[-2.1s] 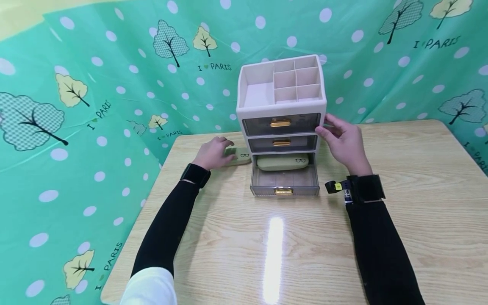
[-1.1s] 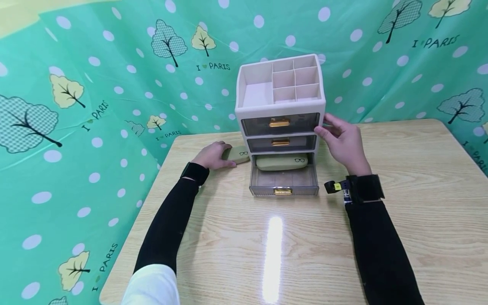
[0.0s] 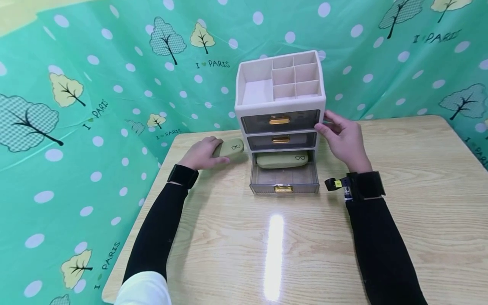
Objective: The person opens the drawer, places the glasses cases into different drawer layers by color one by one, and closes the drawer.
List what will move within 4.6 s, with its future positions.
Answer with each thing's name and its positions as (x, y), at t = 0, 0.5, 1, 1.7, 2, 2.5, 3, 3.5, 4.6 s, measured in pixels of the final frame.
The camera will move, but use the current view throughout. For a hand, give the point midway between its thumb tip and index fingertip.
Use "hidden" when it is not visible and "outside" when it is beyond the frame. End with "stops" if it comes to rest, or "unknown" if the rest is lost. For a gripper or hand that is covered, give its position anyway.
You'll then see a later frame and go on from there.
green glasses case: (224, 149) (220, 148) (226, 151) (258, 157) (272, 158) (287, 165) (287, 168) (285, 171) (284, 173)
left hand: (222, 152) (219, 150) (225, 153) (256, 158) (270, 160) (286, 166) (289, 169) (290, 174) (285, 178)

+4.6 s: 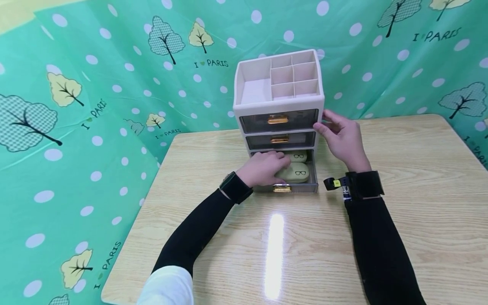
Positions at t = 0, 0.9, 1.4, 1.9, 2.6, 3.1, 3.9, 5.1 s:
green glasses case: (284, 173) (283, 173) (283, 173) (283, 173) (283, 173) (283, 173) (280, 164) (281, 156)
translucent gray drawer with gold handle: (284, 182) (284, 182) (284, 182) (284, 182) (283, 180) (283, 181) (282, 173) (283, 164)
left hand: (284, 178) (288, 176) (292, 188) (290, 193) (287, 191) (286, 189) (284, 180) (285, 169)

